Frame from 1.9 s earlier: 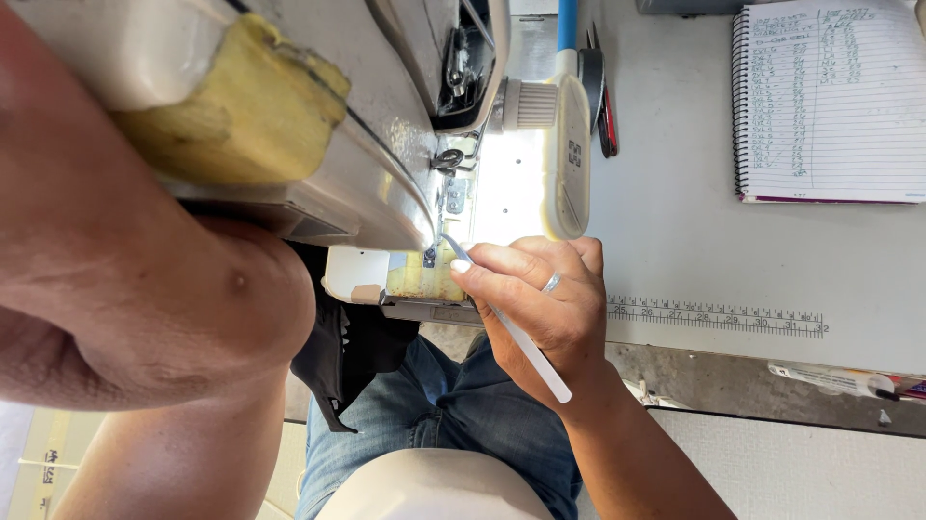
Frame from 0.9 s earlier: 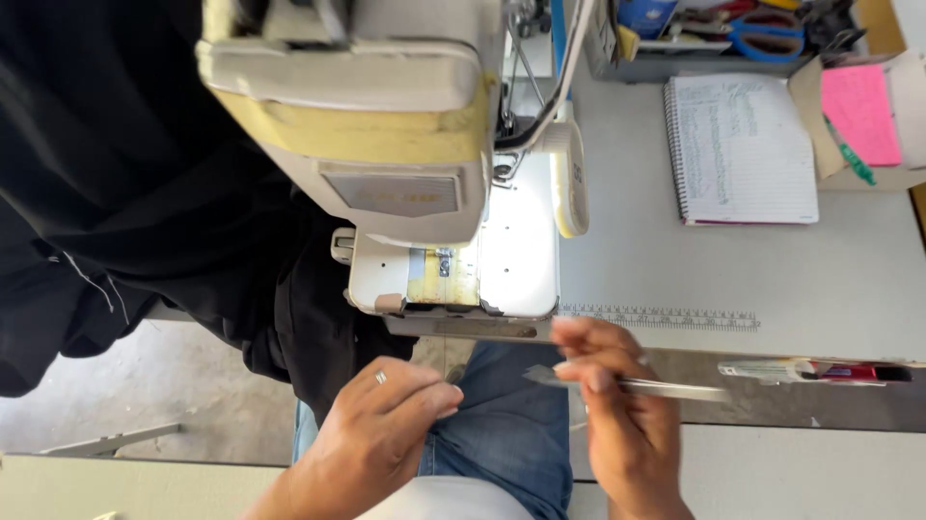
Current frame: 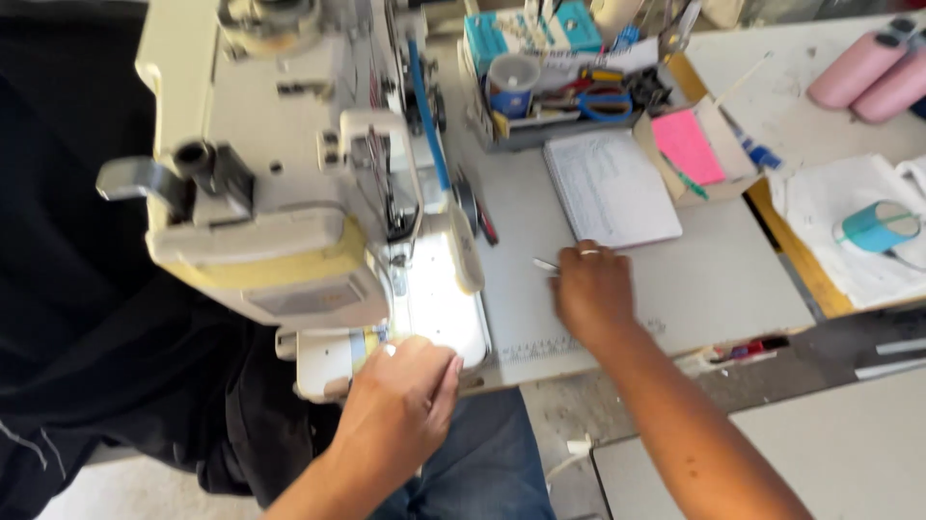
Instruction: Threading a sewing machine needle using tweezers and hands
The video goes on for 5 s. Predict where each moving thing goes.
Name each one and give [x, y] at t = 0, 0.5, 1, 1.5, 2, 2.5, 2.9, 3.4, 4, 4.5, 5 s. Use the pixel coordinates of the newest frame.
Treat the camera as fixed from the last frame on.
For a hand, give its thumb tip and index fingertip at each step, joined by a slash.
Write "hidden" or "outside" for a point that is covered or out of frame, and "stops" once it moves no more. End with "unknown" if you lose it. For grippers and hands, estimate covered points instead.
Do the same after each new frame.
metal tweezers: [556, 269] [580, 273] [580, 273] [580, 273] [580, 273] [580, 273] [580, 273] [582, 275] [536, 451] [576, 395] [511, 319]
red and black thread snips: [480, 212] [499, 251] [581, 333] [518, 352] [507, 342] [530, 315] [483, 221] stops
left hand: [457, 363]/[440, 385] [470, 367]/[467, 385] [468, 350]/[481, 361] [475, 352]/[485, 364] [473, 352]/[485, 360] [476, 352]/[481, 362] [483, 395]/[490, 384] [488, 419]/[495, 415] [439, 340]/[460, 346] [438, 342]/[456, 346] [445, 343]/[462, 342]
right hand: [551, 282]/[561, 267] [511, 275]/[506, 271] [583, 336]/[569, 325] [524, 366]/[520, 344] [499, 357]/[507, 337] [516, 320]/[514, 305] [513, 189]/[511, 186] [597, 298]/[593, 294] [525, 457]/[520, 447] [540, 404]/[547, 380] [492, 333]/[491, 320]

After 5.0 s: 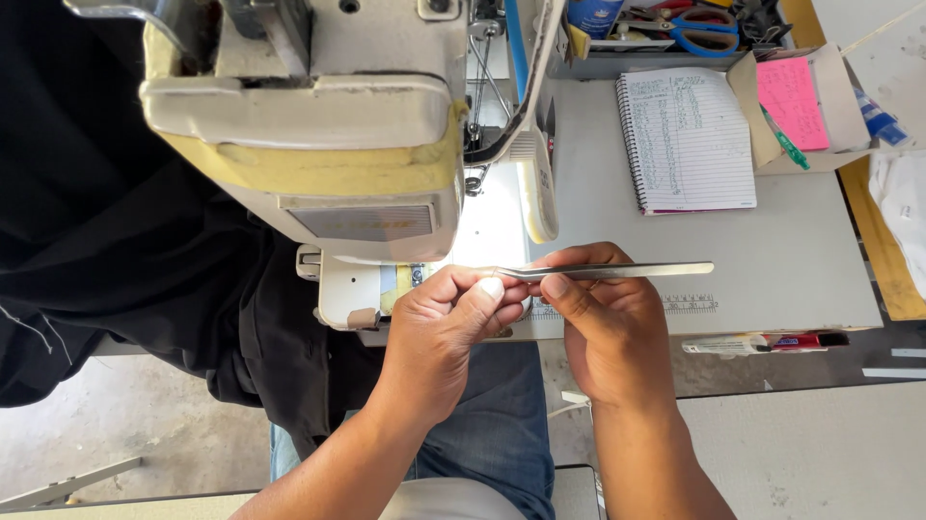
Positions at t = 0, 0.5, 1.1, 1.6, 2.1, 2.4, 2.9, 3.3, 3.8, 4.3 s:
metal tweezers: [605, 270] [602, 269] [674, 206] [620, 225] [572, 297] [532, 324] [552, 288] [640, 315] [554, 317] [524, 306]
left hand: [496, 284]/[514, 284] [496, 283]/[514, 287] [381, 405]/[364, 350] [330, 170]/[233, 214] [163, 211]/[51, 286] [190, 231]/[121, 291] [316, 241]/[230, 288] [249, 253]/[197, 320] [296, 238]/[216, 281] [293, 189]/[307, 135]
right hand: [551, 280]/[551, 265] [550, 279]/[552, 266] [585, 221]/[592, 206] [551, 219]/[549, 204] [497, 278]/[498, 280] [476, 291]/[468, 296] [492, 271]/[496, 263] [565, 337]/[557, 323] [484, 290]/[477, 291] [469, 276]/[461, 282]

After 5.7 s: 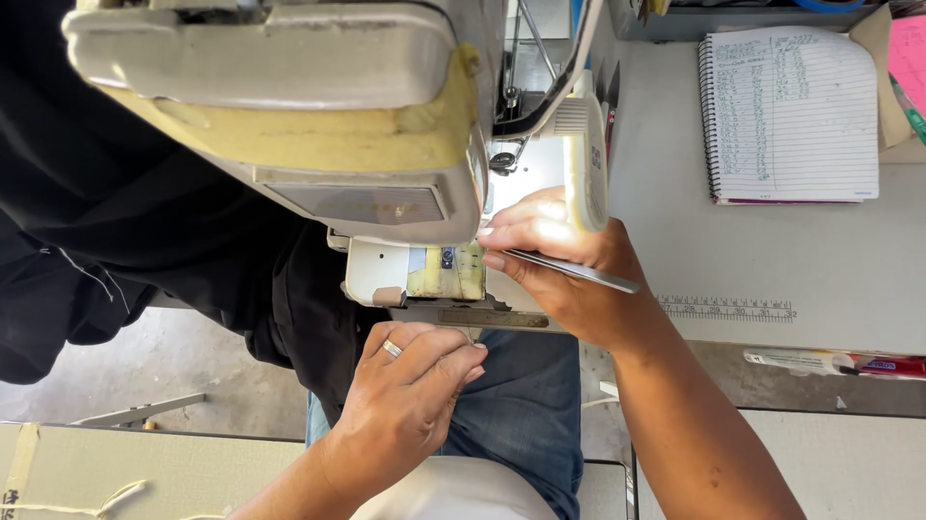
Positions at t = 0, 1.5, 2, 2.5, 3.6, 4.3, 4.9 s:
metal tweezers: [557, 264] [563, 271] [576, 260] [573, 264] [654, 376] [652, 352] [735, 209]
left hand: [474, 359]/[479, 353] [470, 372]/[469, 371] [461, 373]/[459, 368] [460, 366]/[467, 351] [493, 401]/[505, 387] [564, 345]/[567, 328] [562, 279]/[535, 304]
right hand: [485, 257]/[483, 243] [487, 258]/[483, 249] [494, 252]/[489, 238] [489, 254]/[486, 242] [598, 380]/[571, 341] [603, 362]/[605, 378] [611, 143]/[609, 133]

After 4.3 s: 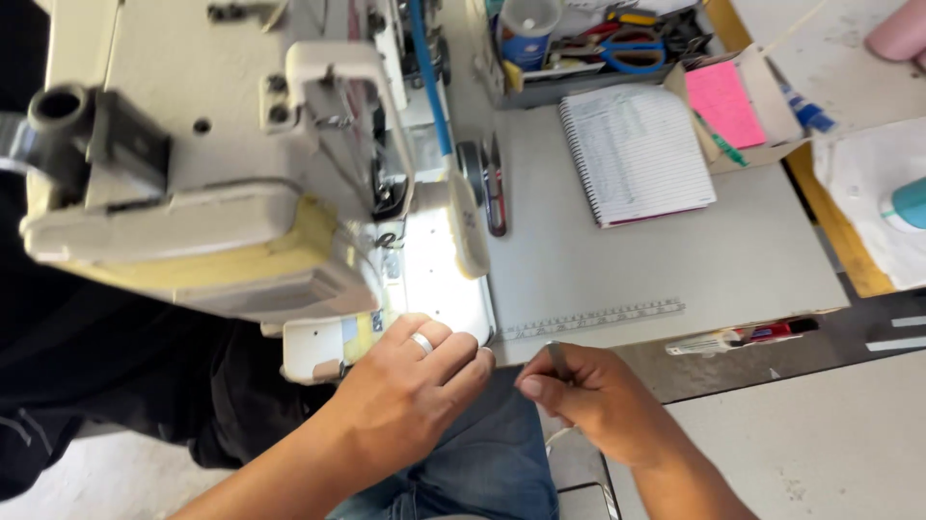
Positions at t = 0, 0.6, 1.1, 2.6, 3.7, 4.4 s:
metal tweezers: [560, 364] [606, 231] [606, 231] [638, 240] [619, 342] [563, 271]
red and black thread snips: [495, 188] [493, 187] [583, 283] [491, 192] hidden hidden
left hand: [477, 374]/[480, 359] [470, 319]/[451, 345] [478, 305]/[479, 327] [486, 321]/[490, 326] [454, 284]/[469, 288] [454, 290]/[471, 297]
right hand: [525, 382]/[531, 396] [498, 197]/[496, 188] [587, 281]/[580, 280] [573, 218]/[569, 207] [561, 366]/[562, 338] [514, 288]/[522, 266]

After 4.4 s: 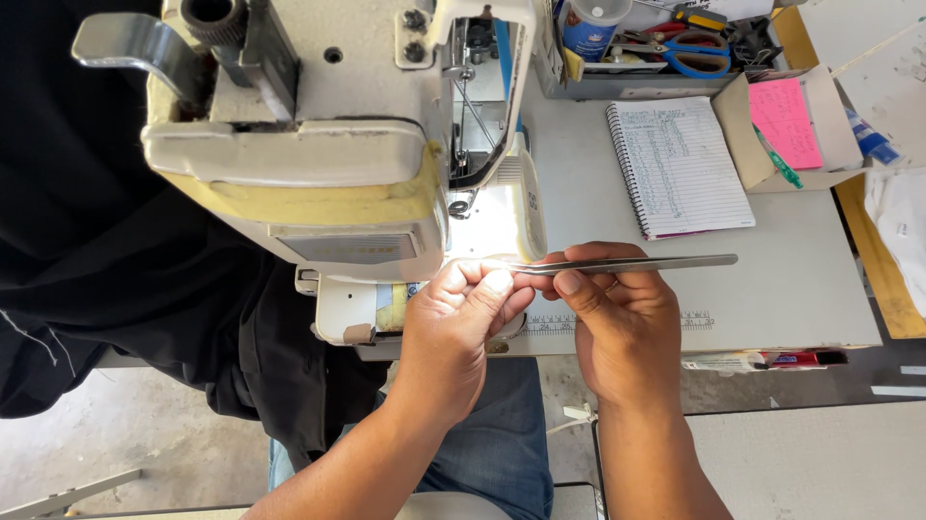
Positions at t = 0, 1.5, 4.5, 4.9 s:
metal tweezers: [622, 264] [622, 263] [515, 332] [509, 330]
left hand: [503, 270]/[517, 279] [511, 277]/[520, 293] [70, 238]/[17, 267] [102, 224]/[61, 253]
right hand: [564, 277]/[574, 255] [565, 279]/[573, 259] [479, 293]/[469, 303] [475, 292]/[463, 299]

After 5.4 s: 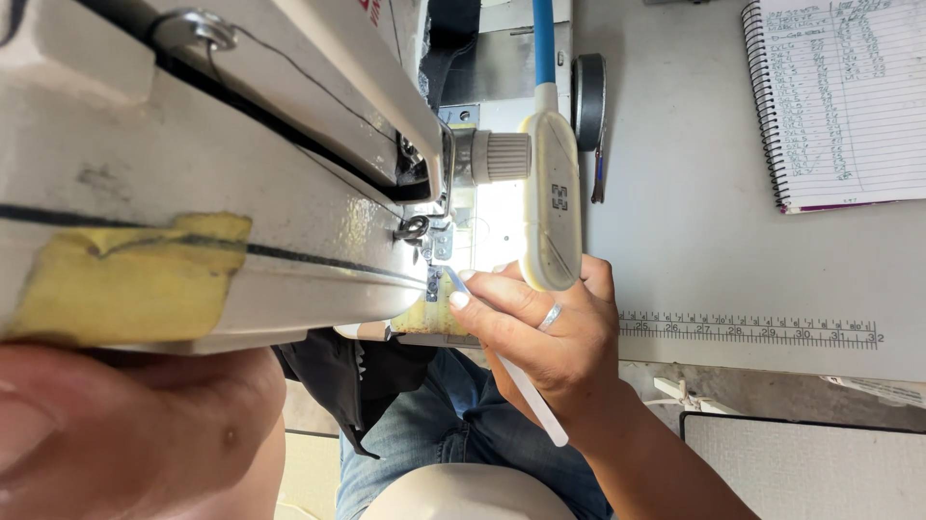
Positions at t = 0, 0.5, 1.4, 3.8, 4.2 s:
left hand: [69, 291]/[63, 299] outside/[10, 292] outside/[89, 245] [251, 392]/[230, 362] [414, 311]/[381, 314]
right hand: [476, 292]/[454, 313] [475, 292]/[453, 313] [472, 292]/[452, 309] [471, 303]/[454, 318] [463, 317]/[450, 325]

